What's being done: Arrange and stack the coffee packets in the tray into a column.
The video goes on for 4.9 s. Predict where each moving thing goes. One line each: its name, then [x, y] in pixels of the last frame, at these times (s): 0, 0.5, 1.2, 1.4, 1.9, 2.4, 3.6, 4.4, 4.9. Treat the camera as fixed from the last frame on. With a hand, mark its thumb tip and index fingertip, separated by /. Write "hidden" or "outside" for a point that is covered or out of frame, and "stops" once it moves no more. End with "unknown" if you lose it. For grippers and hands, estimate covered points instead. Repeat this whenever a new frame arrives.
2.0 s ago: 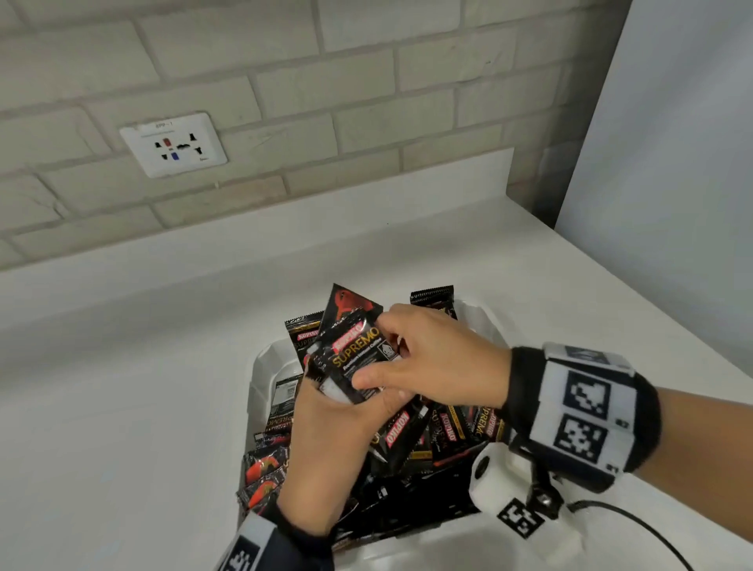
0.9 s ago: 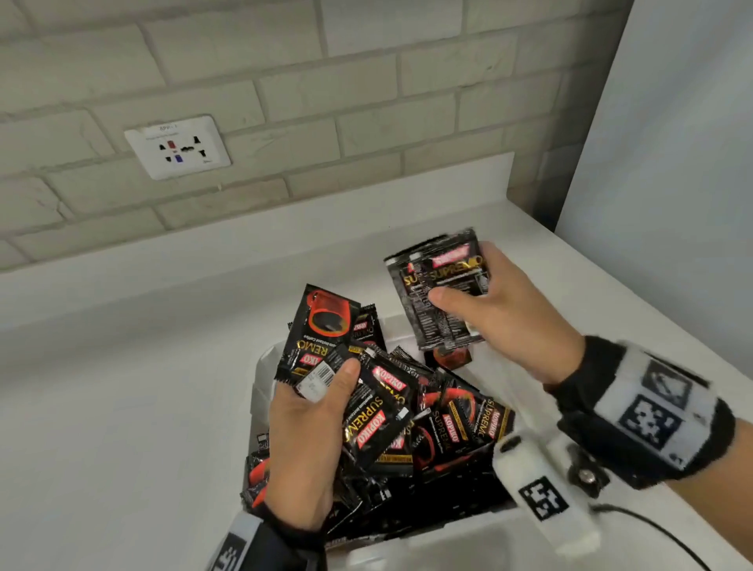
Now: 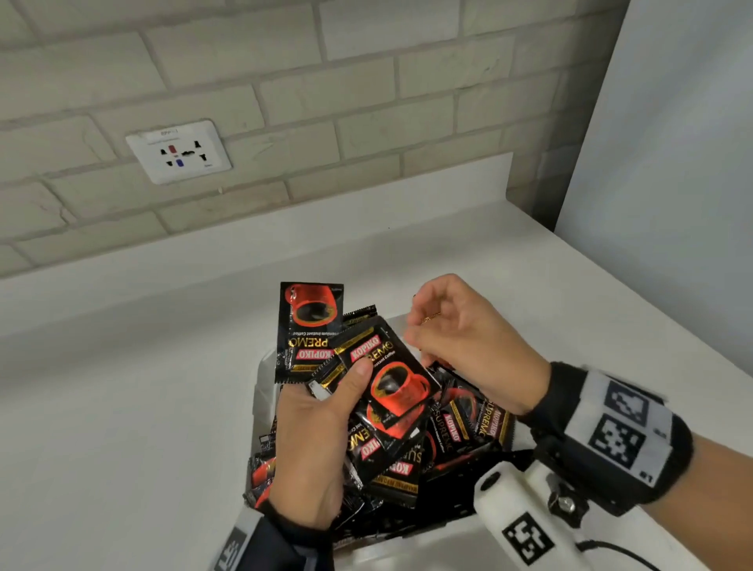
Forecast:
bunch of black coffee packets: [335, 359] [338, 358] [354, 376] [358, 376] [370, 376] [372, 377] [298, 361] [285, 373] [279, 370]
small stack of black coffee packets: [382, 371] [405, 401] [407, 385] [408, 383] [419, 374] [418, 366] [464, 327] [446, 333] [448, 333]
black Kopiko coffee packet: hidden hidden hidden hidden [391, 431] [390, 427] [314, 410] [298, 419] [294, 417]
left hand: [376, 363]/[360, 330] [360, 344]/[365, 331] [394, 403]/[388, 353] [404, 391]/[391, 353] [395, 383]/[394, 351] [402, 378]/[399, 355] [312, 356]/[310, 355] [295, 368]/[291, 362] [289, 362]/[286, 359]
right hand: [395, 331]/[406, 301] [385, 372]/[366, 330] [381, 367]/[373, 335] [377, 351]/[367, 328] [391, 336]/[400, 328] [395, 318]/[404, 292] [460, 307]/[463, 294] [442, 329]/[445, 313] [446, 306]/[452, 276]

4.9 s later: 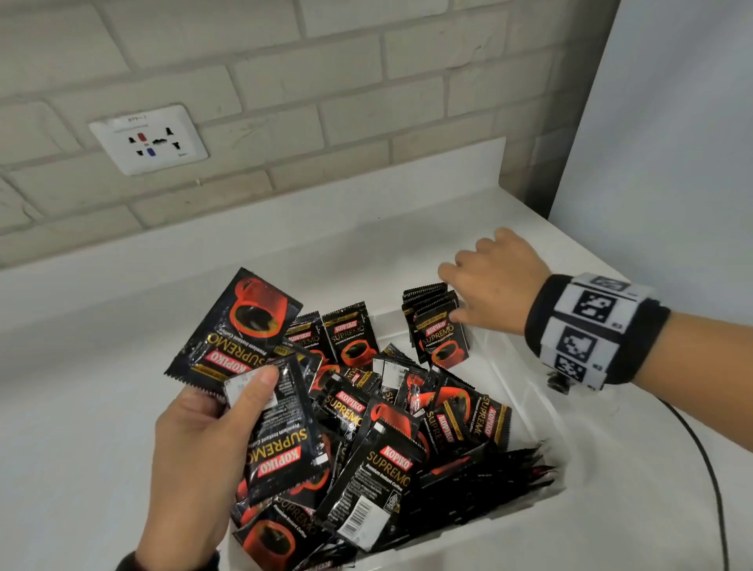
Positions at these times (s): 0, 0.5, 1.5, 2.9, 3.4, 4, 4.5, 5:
bunch of black coffee packets: [259, 379] [290, 302] [245, 360] [248, 374] [254, 373] [359, 376] [359, 381] [384, 327]
black Kopiko coffee packet: [277, 430] [321, 353] [564, 306] [447, 339] [443, 339] [453, 350] stops
left hand: [269, 370]/[267, 366] [316, 301]/[314, 284] [223, 356]/[250, 370] [228, 368]/[266, 392] [235, 373]/[261, 388] [367, 375]/[377, 395] [363, 393]/[339, 313] [383, 329]/[398, 314]
right hand: [438, 301]/[444, 270] [328, 385]/[341, 360] [578, 323]/[517, 308] [445, 323]/[436, 312] [435, 315]/[436, 304] [375, 288]/[368, 265] [433, 293]/[434, 274] [391, 323]/[402, 338]

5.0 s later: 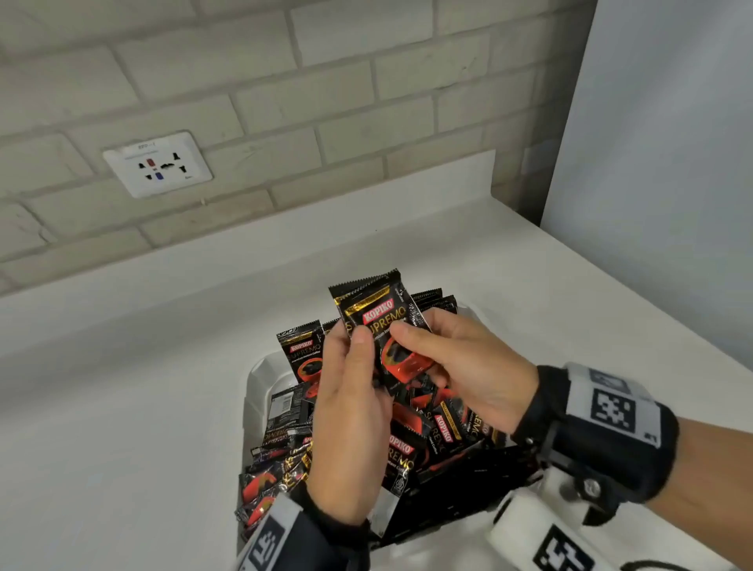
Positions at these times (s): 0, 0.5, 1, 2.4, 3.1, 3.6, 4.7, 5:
bunch of black coffee packets: [379, 330] [410, 321] [458, 336] [446, 340] [443, 340] [442, 347] stops
large bunch of black coffee packets: hidden hidden hidden hidden hidden hidden [484, 437] [495, 418]
black coffee packet with barcode: [397, 471] [397, 471] [397, 471] [397, 471] [397, 471] [397, 471] [376, 483] [371, 490]
left hand: [378, 331]/[391, 317] [402, 342]/[412, 309] [377, 339]/[374, 284] [435, 350]/[383, 298] [439, 348]/[393, 293] [377, 339]/[379, 282] [372, 520]/[380, 437] [367, 539]/[369, 462]
right hand: [385, 326]/[397, 340] [397, 318]/[379, 252] [450, 324]/[442, 311] [461, 325]/[456, 294] [449, 343]/[423, 321] [457, 386]/[443, 359] [443, 426]/[410, 408] [463, 386]/[433, 370]

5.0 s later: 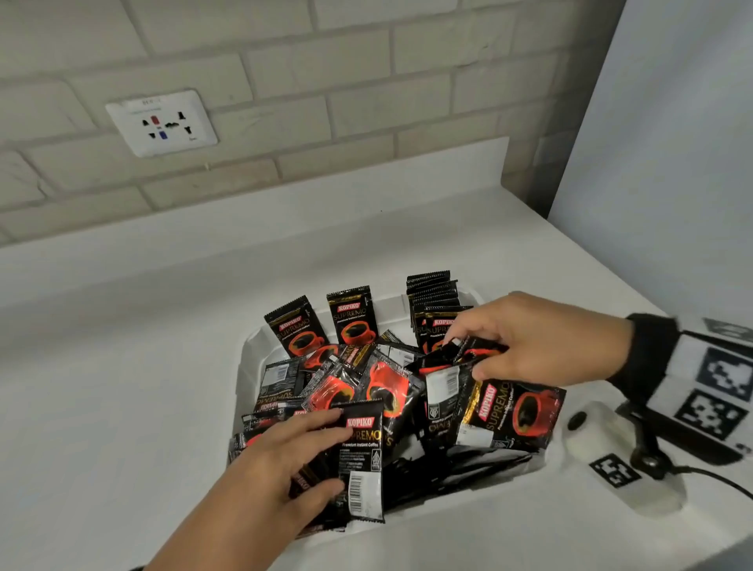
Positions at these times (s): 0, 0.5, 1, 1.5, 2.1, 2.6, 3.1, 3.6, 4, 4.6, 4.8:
large bunch of black coffee packets: [488, 400] [444, 305] [367, 360] [338, 373] [213, 376] [225, 373] [216, 376] [204, 387] [230, 401] stops
black Kopiko coffee packet: [513, 412] [472, 335] [399, 392] [383, 393] [269, 393] [277, 391] [266, 392] [254, 397] [273, 409] stops
left hand: [352, 506]/[361, 432] [353, 481]/[341, 352] [368, 379]/[350, 335] [350, 387]/[330, 334] [204, 377]/[194, 360] [210, 384]/[200, 347] [203, 380]/[198, 360] [196, 386]/[178, 368] [218, 397]/[201, 381] [218, 397]/[202, 382] [217, 396]/[202, 373]
right hand: [459, 367]/[430, 350] [460, 289]/[448, 254] [367, 336]/[360, 287] [353, 425]/[356, 300] [469, 380]/[441, 372] [416, 412]/[400, 371] [426, 357]/[402, 330] [439, 404]/[422, 378] [419, 416]/[407, 377] [375, 396]/[357, 362] [368, 386]/[351, 356]

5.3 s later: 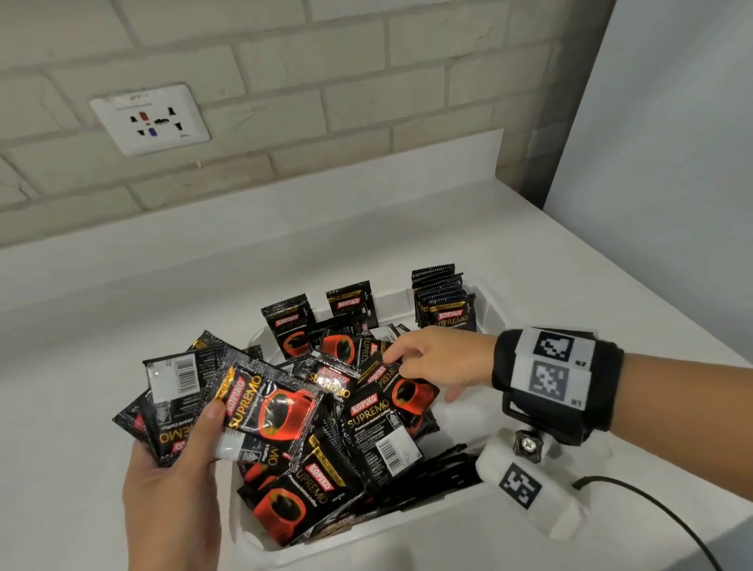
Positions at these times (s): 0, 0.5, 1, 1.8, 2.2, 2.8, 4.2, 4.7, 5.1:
large bunch of black coffee packets: [221, 403] [164, 396] [384, 359] [356, 347] [357, 356] [358, 362] [377, 377] [349, 363] [351, 358]
black Kopiko coffee packet: [266, 407] [223, 396] [477, 395] [465, 412] [472, 418] [565, 346] [545, 338] [664, 406] [612, 340]
black Kopiko coffee packet: hidden hidden hidden [397, 382] [396, 389] [463, 339] [570, 565] stops
left hand: [211, 401]/[201, 388] [144, 408]/[151, 373] [420, 377]/[378, 324] [388, 362]/[348, 318] [369, 370]/[351, 327] [378, 376]/[365, 335] [397, 387]/[371, 352] [374, 382]/[352, 337] [371, 372]/[345, 323]
right hand: [397, 365]/[376, 356] [513, 315]/[495, 314] [425, 406]/[444, 334] [449, 417]/[441, 410] [450, 417]/[452, 406] [536, 356]/[535, 306] [516, 327]/[489, 309] [702, 420]/[599, 389] [569, 329]/[578, 282]

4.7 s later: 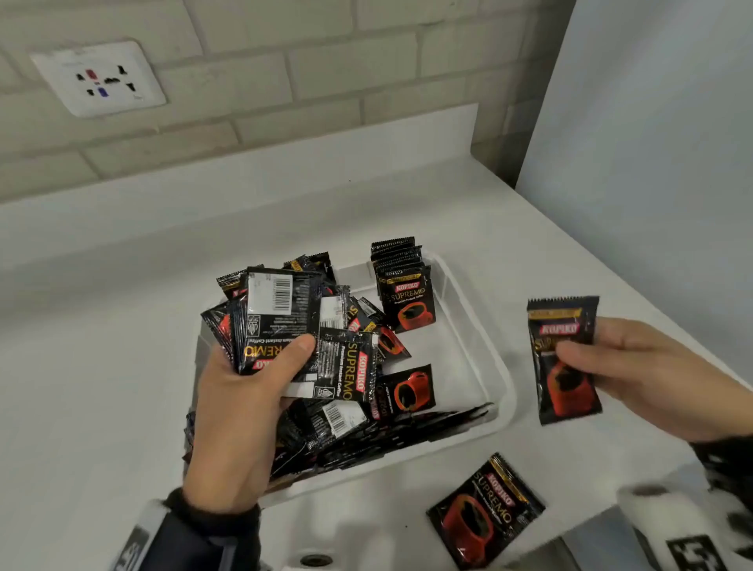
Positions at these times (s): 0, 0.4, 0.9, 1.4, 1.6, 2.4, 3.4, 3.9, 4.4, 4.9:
large bunch of black coffee packets: [288, 326] [290, 322] [254, 330] [263, 331] [252, 333] [253, 327] [234, 324] [244, 333] [276, 323] [331, 328]
black Kopiko coffee packet: [564, 359] [523, 297] [415, 307] [414, 310] [414, 310] [414, 310] hidden hidden hidden hidden
black Kopiko coffee packet: [485, 513] [485, 513] [485, 513] [485, 513] [485, 513] [471, 504] [427, 311] [419, 315] [415, 336] [415, 336]
left hand: [311, 344]/[294, 302] [307, 334]/[288, 288] [270, 346]/[256, 304] [282, 343]/[267, 299] [274, 347]/[256, 301] [271, 343]/[261, 302] [254, 339]/[244, 300] [264, 350]/[253, 306] [298, 338]/[281, 291] [349, 346]/[339, 303]
right hand: [603, 373]/[530, 353] [508, 297]/[514, 249] [405, 291]/[394, 286] [410, 267]/[398, 253] [455, 354]/[459, 351] [501, 556]/[487, 512] [425, 299]/[395, 280] [417, 310]/[394, 278] [378, 284]/[371, 256] [361, 336]/[372, 314]

